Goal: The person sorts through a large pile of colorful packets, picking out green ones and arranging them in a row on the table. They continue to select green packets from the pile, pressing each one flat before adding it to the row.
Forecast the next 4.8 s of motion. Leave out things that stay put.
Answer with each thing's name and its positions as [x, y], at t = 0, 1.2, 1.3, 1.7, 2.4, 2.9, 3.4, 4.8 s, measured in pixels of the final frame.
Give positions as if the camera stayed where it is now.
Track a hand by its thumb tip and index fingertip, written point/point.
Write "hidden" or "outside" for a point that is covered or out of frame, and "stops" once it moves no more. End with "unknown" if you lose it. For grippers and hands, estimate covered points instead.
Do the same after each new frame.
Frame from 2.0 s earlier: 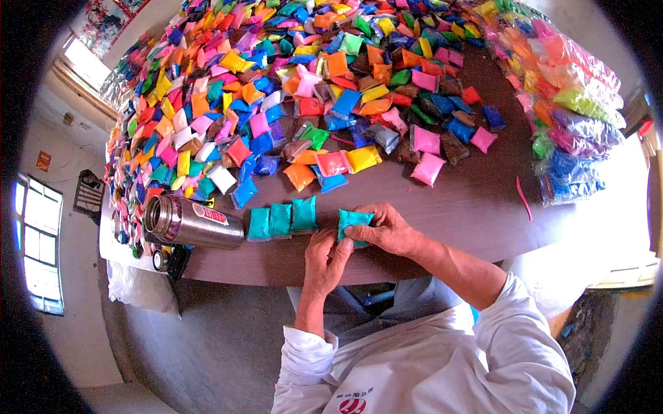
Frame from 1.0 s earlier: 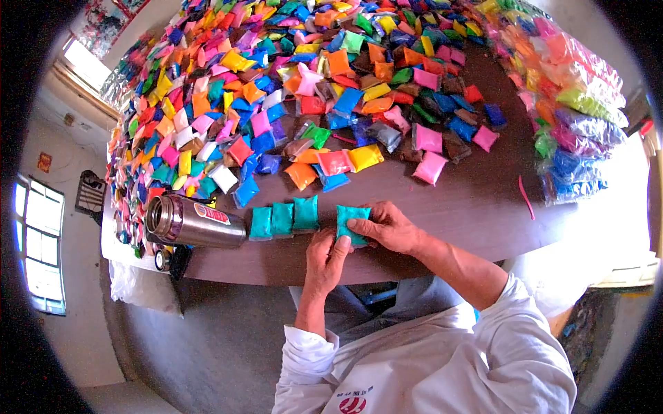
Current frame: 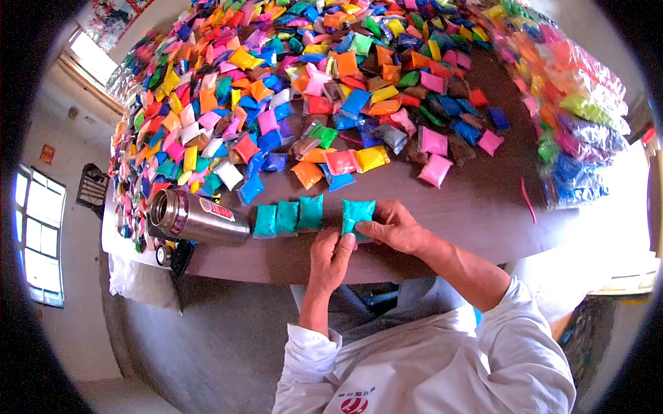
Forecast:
teal green packet: [357, 219] [333, 213] stops
left hand: [351, 236]/[350, 243] [359, 246]/[351, 252] [360, 244]/[354, 250] [363, 245]/[355, 248] [367, 242]/[359, 248] stops
right hand: [358, 226]/[357, 225] [346, 197]/[353, 191] [368, 169]/[371, 164] [430, 133]/[436, 115] [465, 99]/[467, 88] [448, 103]/[446, 90] [373, 112]/[381, 83] [456, 110]/[457, 95]

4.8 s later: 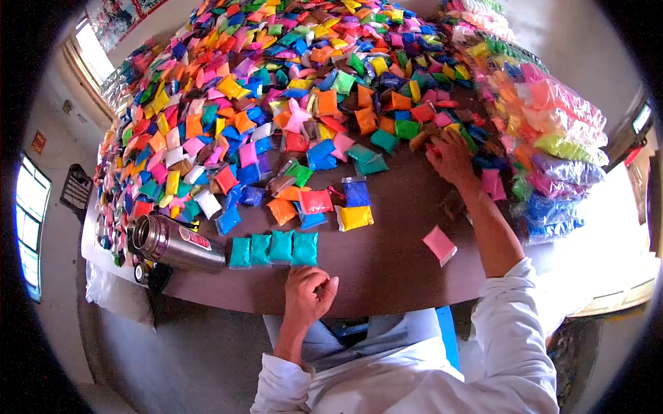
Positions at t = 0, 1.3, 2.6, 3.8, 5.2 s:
teal green packet: hidden hidden [457, 140] [338, 261] [329, 269]
right hand: [430, 152]/[433, 137] [441, 139]/[442, 137] [456, 138]/[463, 130] [339, 274]/[335, 261] [343, 262]/[340, 249]

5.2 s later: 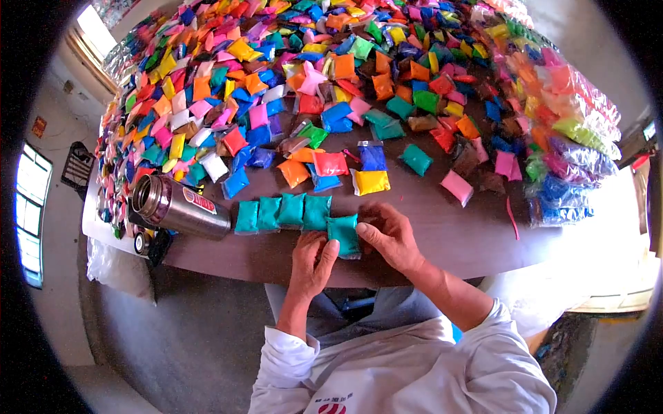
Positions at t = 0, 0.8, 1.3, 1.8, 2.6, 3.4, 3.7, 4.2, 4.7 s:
teal green packet: [343, 235] [355, 235] [357, 236] [353, 235] [356, 236] [356, 239] [352, 235] [355, 234] [356, 230]
left hand: [337, 242]/[334, 244] [348, 248]/[340, 245] [352, 249]/[341, 247] [350, 248]/[339, 248] [347, 248]/[339, 247] [345, 246]/[339, 247] [341, 245]/[337, 244] [345, 249]/[340, 249] [344, 250]/[336, 253]
right hand: [360, 226]/[356, 214] [350, 240]/[348, 228] [349, 240]/[347, 232] [349, 237]/[348, 233] [349, 240]/[353, 244] [350, 236]/[353, 243] [347, 238]/[351, 240] [350, 237]/[350, 238] [367, 213]/[356, 231]

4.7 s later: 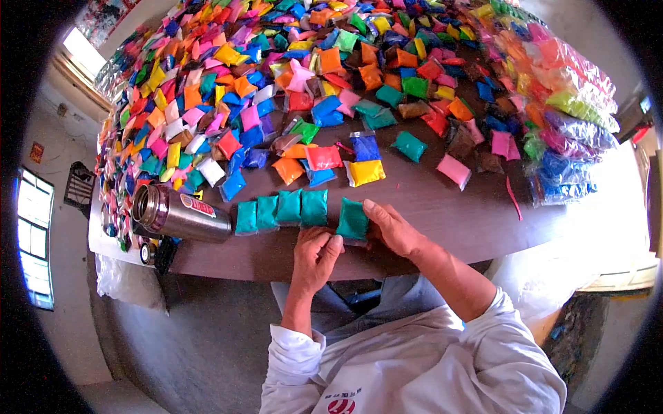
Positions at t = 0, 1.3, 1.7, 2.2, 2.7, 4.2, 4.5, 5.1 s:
teal green packet: [353, 221] [343, 215] [347, 216] [349, 220] [357, 205] [343, 202] stops
teal green packet: [409, 146] [409, 146] [409, 146] [409, 146] [409, 146] [407, 142] [377, 188] [356, 233]
left hand: [343, 242]/[336, 246] [331, 234]/[333, 244] [333, 234]/[332, 244] [337, 235]/[335, 247] [341, 239]/[336, 249] [349, 242]/[341, 245] [350, 244]/[340, 248] [345, 247]/[334, 251]
right hand: [362, 203]/[354, 222] [343, 233]/[340, 219] [345, 233]/[345, 228] [351, 221]/[348, 220] [357, 205]/[356, 197] [407, 149]/[417, 134] [379, 203]/[382, 176] [356, 242]/[352, 227]

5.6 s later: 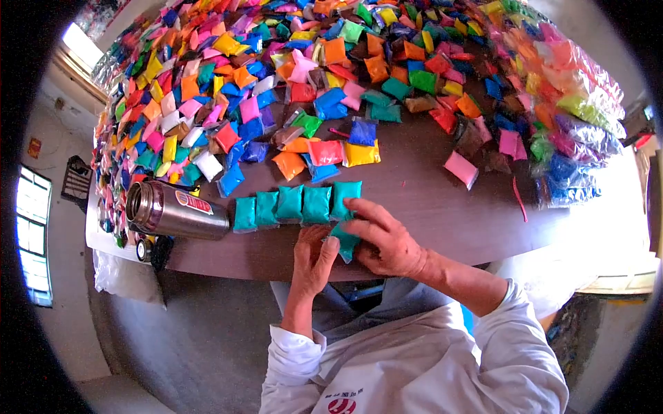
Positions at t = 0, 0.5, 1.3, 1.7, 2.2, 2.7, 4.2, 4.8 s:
teal green packet: [346, 238] [353, 230] [357, 225] [357, 225] [381, 198] [375, 200] [356, 232] [357, 235]
left hand: [333, 237]/[337, 234] [342, 241]/[341, 232] [353, 245]/[346, 244] [352, 243]/[346, 246] [355, 245]/[346, 247] [355, 245]/[346, 247] [344, 240]/[338, 246] [347, 246]/[342, 246]
right hand: [356, 247]/[349, 229] [354, 239]/[350, 226] [354, 229]/[351, 221] [355, 234]/[356, 229] [379, 204]/[387, 194] [378, 202]/[388, 172] [350, 240]/[353, 231] [352, 238]/[349, 232]

